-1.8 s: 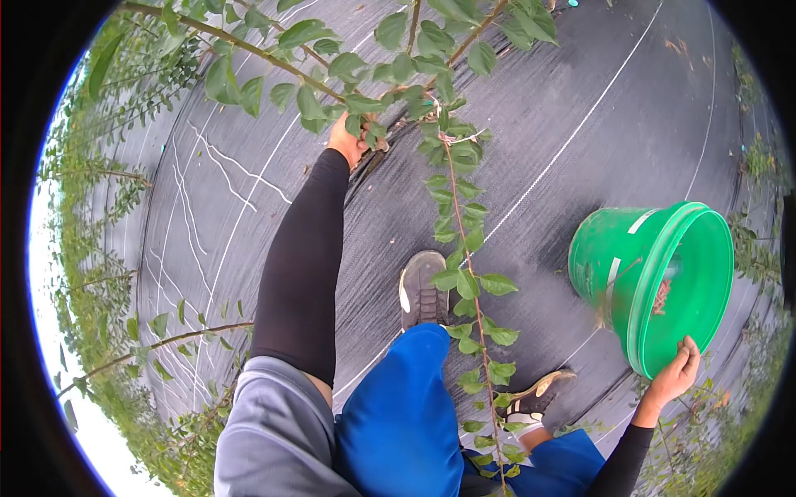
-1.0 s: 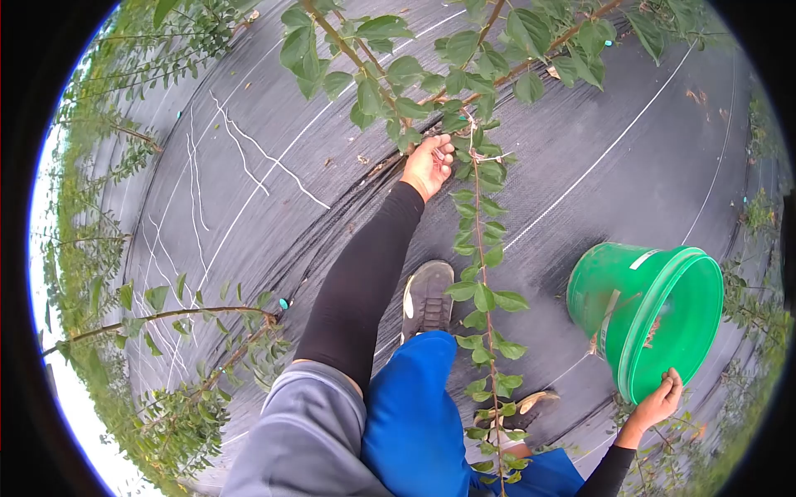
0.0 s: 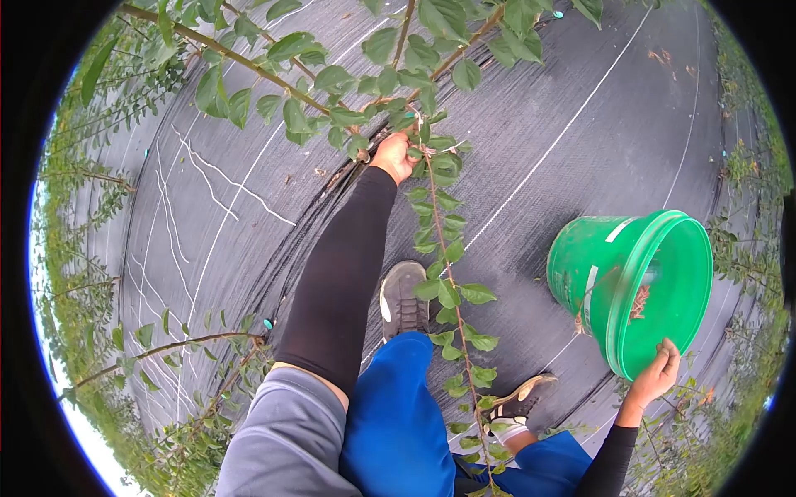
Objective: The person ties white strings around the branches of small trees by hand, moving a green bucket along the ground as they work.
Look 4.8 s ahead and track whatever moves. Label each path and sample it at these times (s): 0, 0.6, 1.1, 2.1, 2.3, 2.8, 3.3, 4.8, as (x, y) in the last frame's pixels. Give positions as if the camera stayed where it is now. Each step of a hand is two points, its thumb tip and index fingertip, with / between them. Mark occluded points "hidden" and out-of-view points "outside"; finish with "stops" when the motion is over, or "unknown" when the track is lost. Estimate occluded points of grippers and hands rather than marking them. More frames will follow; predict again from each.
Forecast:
green plastic bucket: (633, 288) (633, 288) (632, 286) (649, 275) stops
handful of pink clips: hidden hidden hidden (378, 192) (392, 209) (384, 210) (389, 204) (528, 203)
left hand: (410, 134)/(419, 124) (401, 122)/(409, 122) (404, 111)/(414, 114) (378, 180)/(381, 182) (389, 197)/(394, 204) (381, 200)/(391, 203) (385, 194)/(395, 198) (534, 166)/(547, 184)

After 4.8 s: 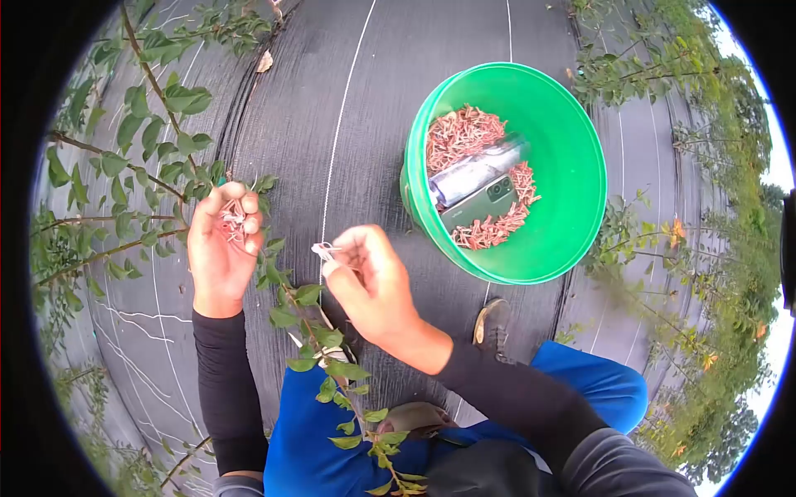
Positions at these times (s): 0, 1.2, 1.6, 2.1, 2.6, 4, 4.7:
white string: hidden (239, 195) (221, 194) (227, 192) (227, 190) (226, 195) (221, 192)
left hand: (215, 191)/(237, 191) (232, 215)/(225, 211) (222, 212)/(227, 201) (228, 207)/(234, 202) (231, 209)/(234, 202) (232, 210)/(231, 202) (225, 207)/(232, 202)
right hand: (330, 263)/(342, 246) (244, 189)/(242, 187) (229, 207)/(227, 195) (233, 208)/(235, 194) (233, 202)/(239, 196) (228, 202)/(225, 197) (225, 201)/(222, 198)

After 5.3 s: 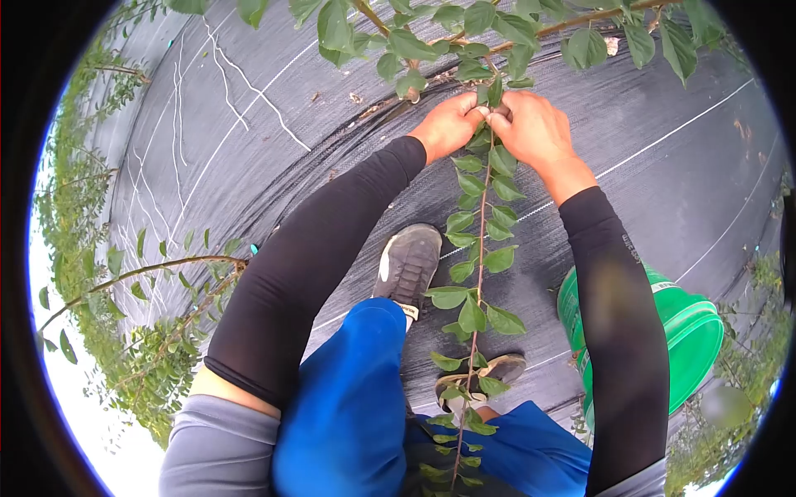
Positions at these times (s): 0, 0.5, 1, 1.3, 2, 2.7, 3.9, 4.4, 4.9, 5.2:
white string: (489, 106) (495, 91) (494, 96) (494, 95) (494, 111) (488, 76) (448, 94) (548, 95) (552, 113) (552, 113)
small pink clip: hidden hidden (496, 117) (496, 114) (526, 192) (515, 240) (517, 255) (564, 226) (576, 221) (585, 247)
left hand: (487, 111)/(493, 111) (489, 102)/(497, 111) (490, 105)/(496, 113) (489, 109)/(493, 114) (483, 113)/(480, 110) (461, 101)/(460, 96) (457, 81)/(464, 84) (558, 106)/(551, 98) (450, 78)/(453, 72) (452, 49)/(465, 43)
right hand: (501, 115)/(508, 112) (503, 111)/(506, 107) (507, 117)/(508, 120) (504, 115)/(505, 116) (536, 192)/(534, 191) (524, 241)/(523, 240) (526, 255)/(527, 254) (570, 230)/(571, 226) (580, 224)/(581, 214) (591, 244)/(588, 242)

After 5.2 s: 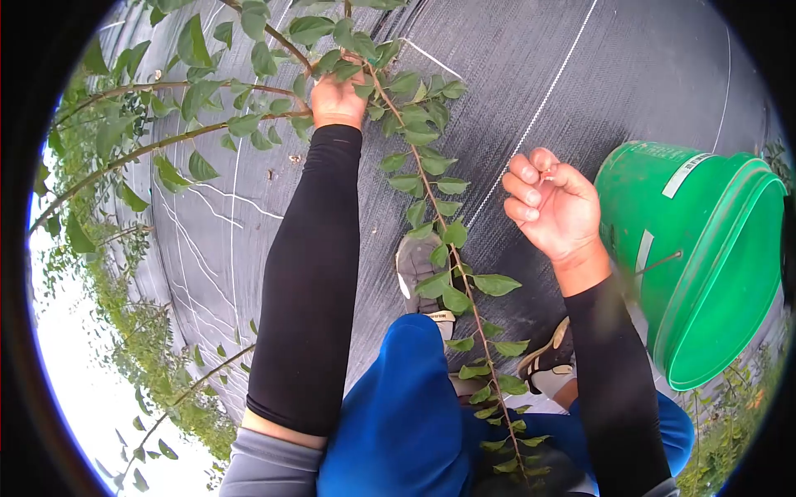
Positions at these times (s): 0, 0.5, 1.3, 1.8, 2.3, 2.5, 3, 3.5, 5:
white string: (429, 56) (429, 56) (429, 56) (429, 56) (429, 56) (429, 56) (422, 40) (468, 78) (365, 456)
small pink clip: (547, 176) (541, 202) (528, 208) (522, 200) hidden hidden hidden hidden hidden
left hand: (330, 66)/(336, 54) (326, 70)/(335, 53) (331, 66)/(340, 55) (334, 65)/(341, 56) (347, 64)/(348, 57) (356, 69)/(353, 63) (360, 118)/(368, 113) (350, 149)/(359, 147) outside
right hand: (553, 168)/(549, 169) (549, 187)/(544, 191) (534, 193)/(531, 194) (528, 186)/(523, 186) (513, 143)/(502, 134) (489, 81)/(482, 81) (451, 56)/(462, 65) (555, 59)/(564, 58) (442, 463)/(453, 450)

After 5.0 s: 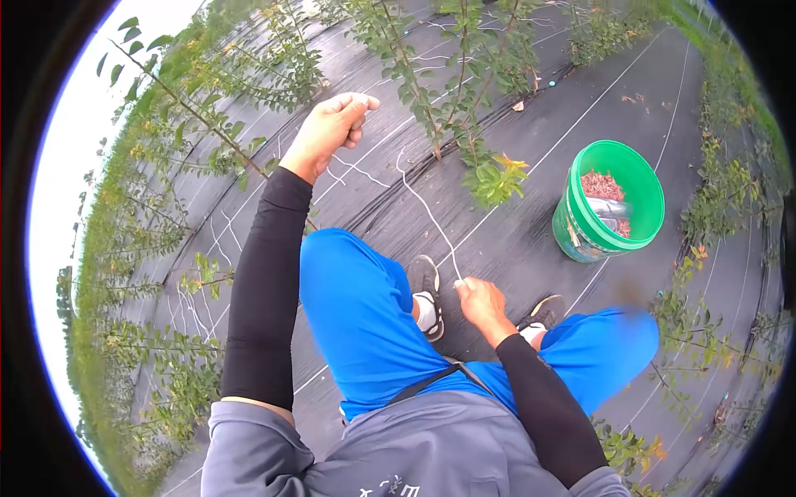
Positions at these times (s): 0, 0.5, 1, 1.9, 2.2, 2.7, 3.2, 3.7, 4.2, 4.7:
white string: (429, 214) (425, 224) (408, 225) (335, 113) (335, 113) hidden hidden hidden hidden hidden
handful of pink clips: hidden hidden hidden hidden (379, 161) (547, 160) (633, 172) hidden hidden hidden
left hand: (362, 102)/(373, 109) (341, 132)/(354, 145) (335, 135)/(335, 135) (315, 149)/(316, 147) (359, 146)/(390, 138) (525, 188)/(557, 208) (560, 237)/(551, 242) (458, 224)/(453, 225) (612, 274)/(615, 273) (611, 486)/(613, 479)
right hand: (460, 284)/(466, 292) (493, 316)/(508, 324) (480, 320)/(485, 334) (380, 128)/(393, 132) (454, 159)/(456, 159) (531, 231)/(545, 219) (637, 168)/(633, 172) (614, 172)/(613, 173) (596, 446)/(614, 437) (526, 488)/(528, 483)

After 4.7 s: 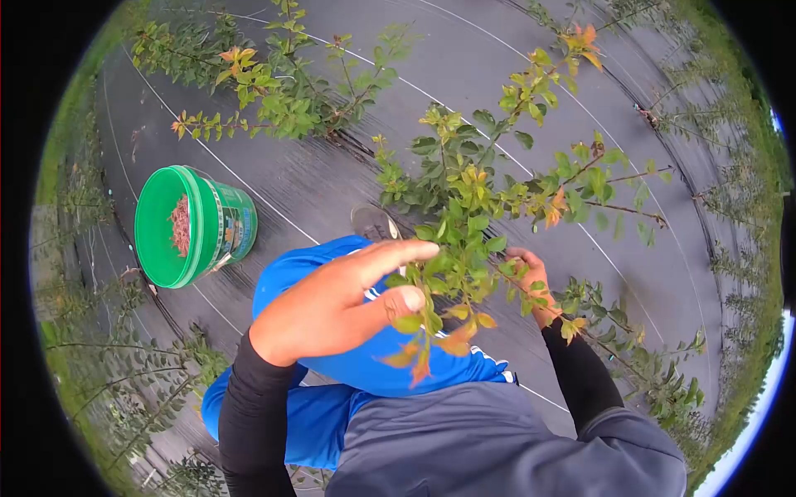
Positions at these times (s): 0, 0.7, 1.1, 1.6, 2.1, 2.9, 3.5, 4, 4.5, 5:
left hand: (407, 295)/(419, 256) (405, 217)/(411, 207) (364, 181)/(369, 186) (410, 174)/(414, 164) (438, 202)/(447, 176) (439, 206)/(445, 178) (437, 206)/(443, 176) (438, 193)/(445, 183) (444, 197)/(452, 201) (448, 173)/(457, 189)
right hand: (512, 261)/(507, 255) (455, 105)/(434, 108) (482, 161)/(477, 167) (427, 133)/(427, 147) (448, 169)/(453, 168) (457, 176)/(461, 177) (452, 179)/(457, 181) (451, 177)/(455, 179) (457, 180)/(463, 180) (457, 179)/(460, 180)

